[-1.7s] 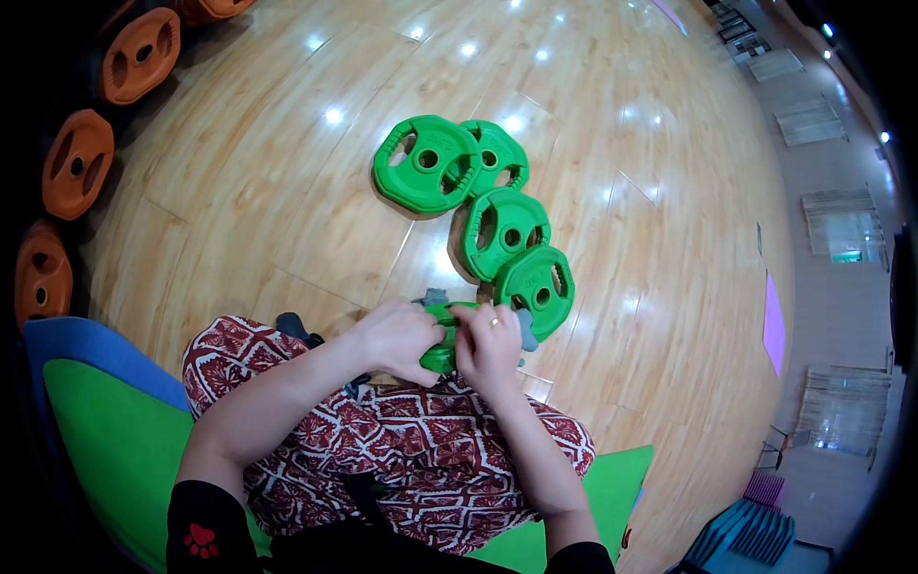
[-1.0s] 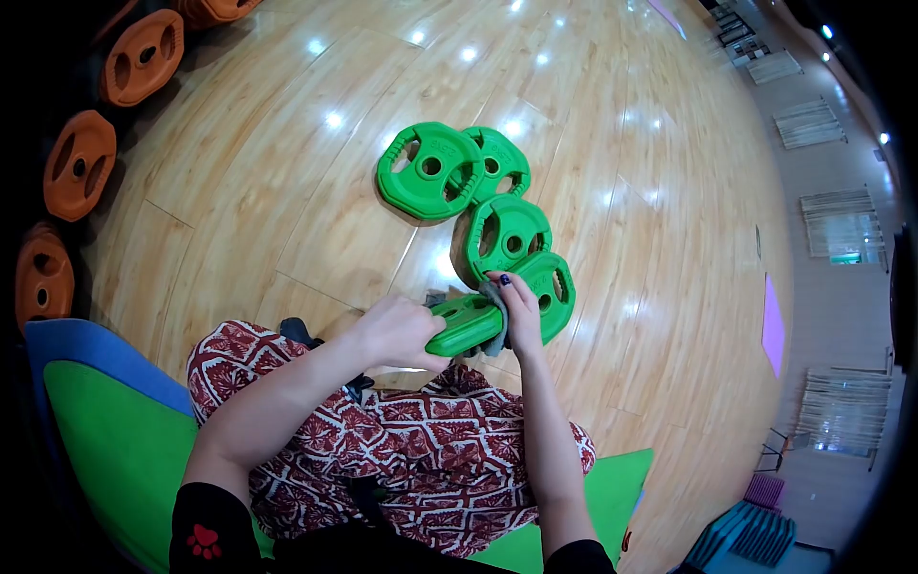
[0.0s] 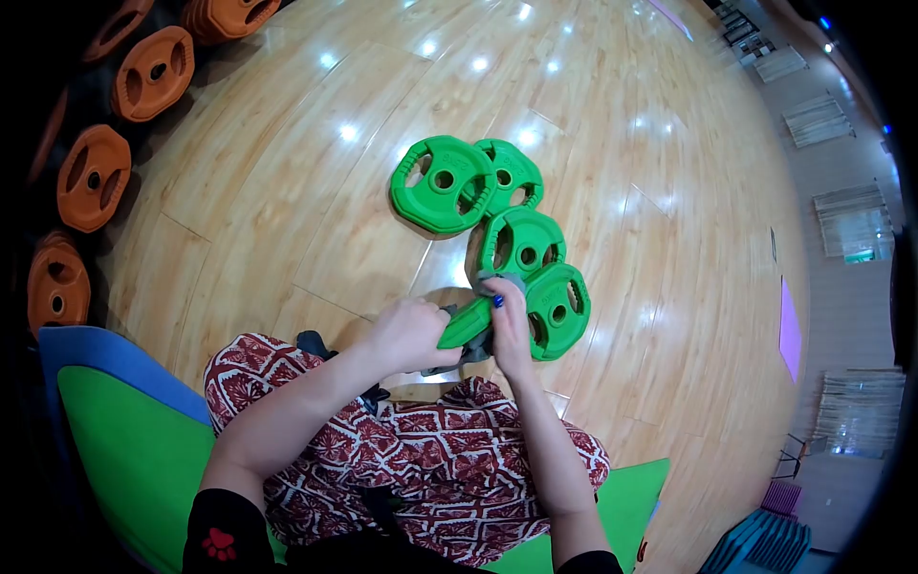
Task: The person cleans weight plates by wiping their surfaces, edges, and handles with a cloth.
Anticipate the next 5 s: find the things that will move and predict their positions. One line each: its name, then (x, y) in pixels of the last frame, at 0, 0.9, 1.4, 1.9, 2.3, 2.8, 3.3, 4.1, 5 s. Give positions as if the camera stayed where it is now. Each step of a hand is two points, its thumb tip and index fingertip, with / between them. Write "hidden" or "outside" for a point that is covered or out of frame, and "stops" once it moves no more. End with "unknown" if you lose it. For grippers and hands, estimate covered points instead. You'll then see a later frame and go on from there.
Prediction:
green weight plate: (462, 324) (433, 316) (441, 323) (441, 323) (441, 324) (441, 327) (440, 327) (435, 333) (437, 335)
gray cloth: (491, 304) (496, 314) (477, 313) (477, 317) (484, 309) (479, 328) (484, 331) (480, 326) (458, 319)
left hand: (455, 352)/(431, 333) (399, 306)/(370, 320) (412, 338)/(399, 340) (406, 335)/(394, 336) (406, 356)/(397, 336) (422, 377)/(428, 361) (422, 376)/(421, 360) (415, 367)/(412, 359) (434, 306)/(434, 301)
right hand: (489, 307)/(482, 289) (541, 293)/(541, 283) (463, 324)/(457, 302) (453, 362)/(465, 324) (451, 331)/(478, 299) (440, 376)/(444, 338) (449, 345)/(445, 328) (466, 330)/(472, 314) (443, 338)/(470, 301)

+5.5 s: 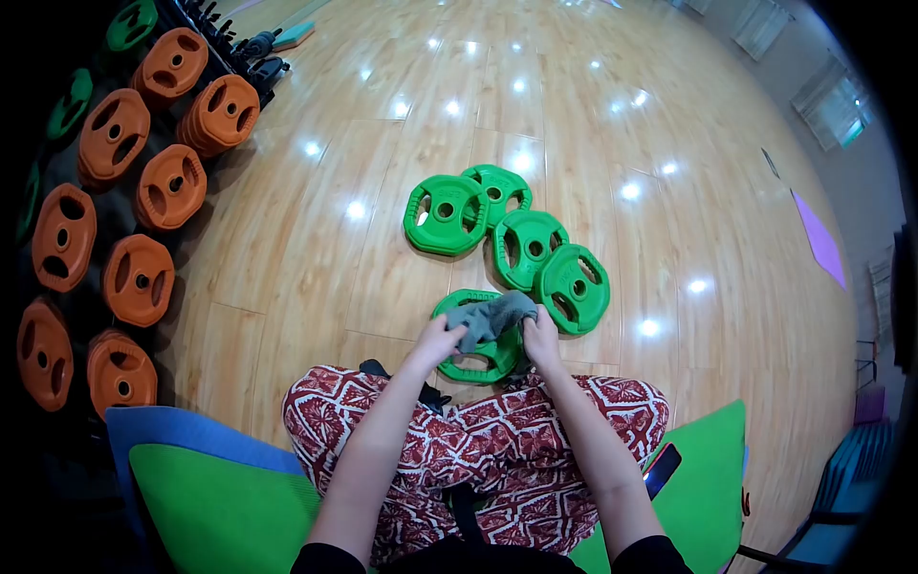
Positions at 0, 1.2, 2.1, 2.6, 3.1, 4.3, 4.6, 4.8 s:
gray cloth: (491, 317) (448, 291) stops
left hand: (462, 324)/(462, 321) (359, 268)/(359, 255) (452, 347)/(457, 323) (455, 349)/(473, 340) (455, 380)/(470, 362) (468, 351)/(469, 344) (466, 362)/(473, 345) (458, 358)/(467, 336)
right hand: (529, 316)/(529, 309) (525, 335)/(535, 317) (500, 326)/(504, 297) (503, 342)/(496, 325) (505, 345)/(494, 318) (487, 361)/(485, 343) (489, 358)/(486, 340) (492, 363)/(486, 326)

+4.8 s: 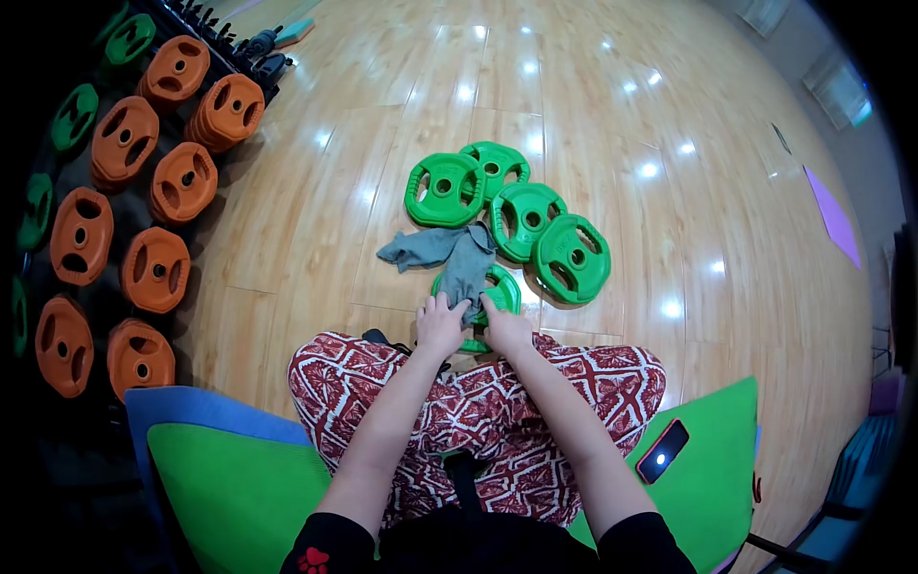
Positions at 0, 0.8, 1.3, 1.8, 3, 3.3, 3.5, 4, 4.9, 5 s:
right hand: (490, 330)/(485, 294) (482, 326)/(480, 306) (482, 325)/(483, 310) (484, 324)/(484, 314) (486, 319)/(487, 313) (491, 321)/(492, 306) (487, 318)/(484, 305) stops

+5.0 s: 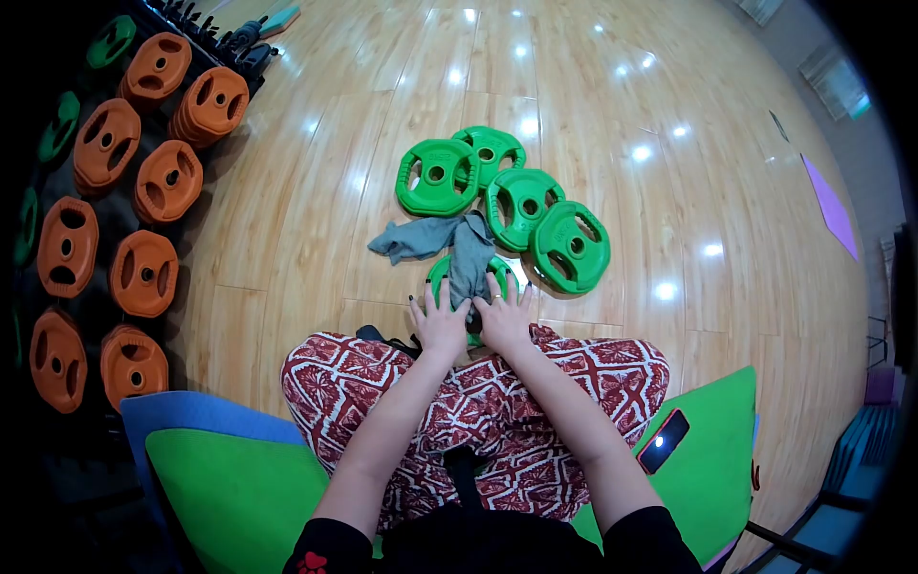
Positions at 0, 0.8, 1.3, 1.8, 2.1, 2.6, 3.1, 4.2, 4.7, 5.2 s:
left hand: (461, 320)/(467, 304) (464, 319)/(468, 303) (462, 314)/(468, 299) (467, 312)/(466, 307) (464, 318)/(468, 305) (464, 312)/(467, 304) (465, 316)/(468, 303) (463, 305)/(449, 274) (462, 298)/(458, 272) (459, 303)/(449, 270)
right hand: (486, 320)/(480, 304) (482, 312)/(480, 305) (483, 305)/(480, 300) (483, 311)/(482, 305) (484, 313)/(482, 306) (481, 306)/(482, 304) (483, 308)/(480, 302) (482, 301)/(491, 283) (472, 285)/(475, 279) (464, 281)/(466, 272)

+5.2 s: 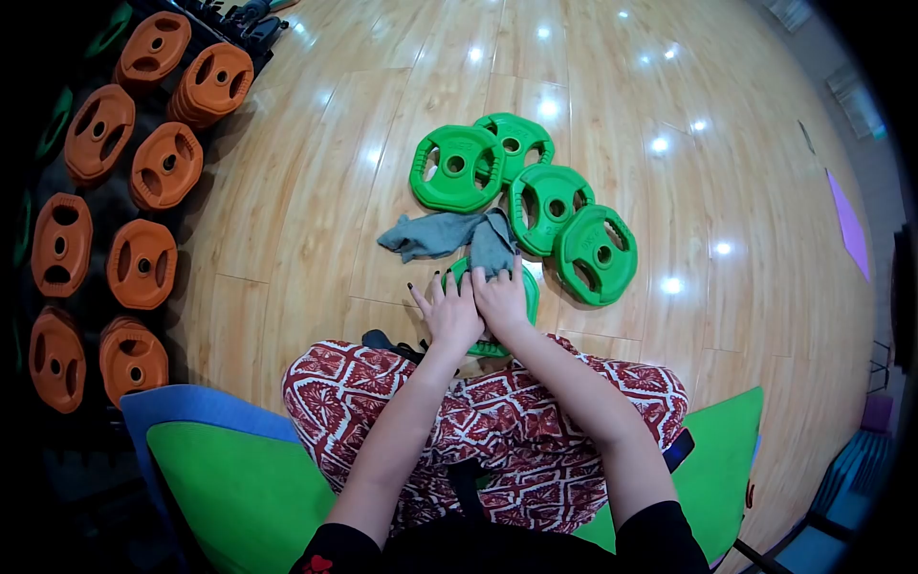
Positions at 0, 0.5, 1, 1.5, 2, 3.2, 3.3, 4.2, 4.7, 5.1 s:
left hand: (475, 311)/(465, 274) (478, 309)/(465, 271) (481, 284)/(469, 261) (491, 287)/(473, 265) (491, 287)/(477, 278) (471, 295)/(466, 264) (451, 311)/(457, 269) (446, 302)/(434, 293) (440, 290)/(437, 284) (429, 274)/(437, 263)
right hand: (481, 287)/(484, 277) (482, 293)/(473, 271) (508, 312)/(503, 289) (502, 313)/(504, 287) (501, 311)/(504, 287) (506, 310)/(508, 287) (509, 308)/(510, 287) (509, 262)/(519, 250) (476, 301)/(481, 264) (456, 292)/(461, 259)

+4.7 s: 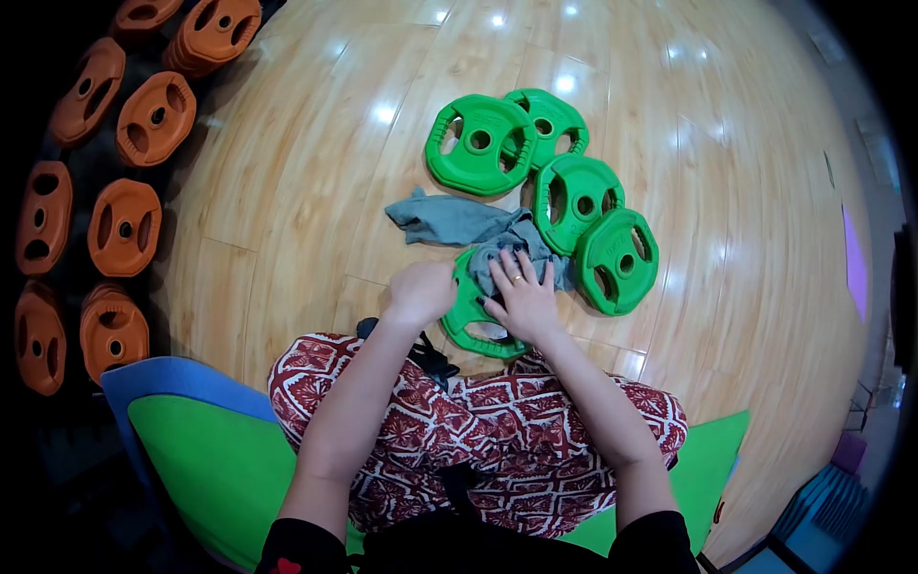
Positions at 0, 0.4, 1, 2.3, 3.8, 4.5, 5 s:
gray cloth: (491, 238) (476, 233) (477, 245) (591, 323) (546, 301) (560, 298) (561, 299)
left hand: (450, 285)/(446, 276) (441, 266)/(449, 253) (444, 264)/(453, 249) (464, 295)/(469, 278) (449, 265)/(457, 255) stops
right hand: (488, 298)/(497, 258) (466, 286)/(475, 249) (457, 351)/(443, 320) (621, 304)/(650, 255) (447, 298)/(456, 292) (477, 256)/(481, 249) (467, 270)/(475, 267)

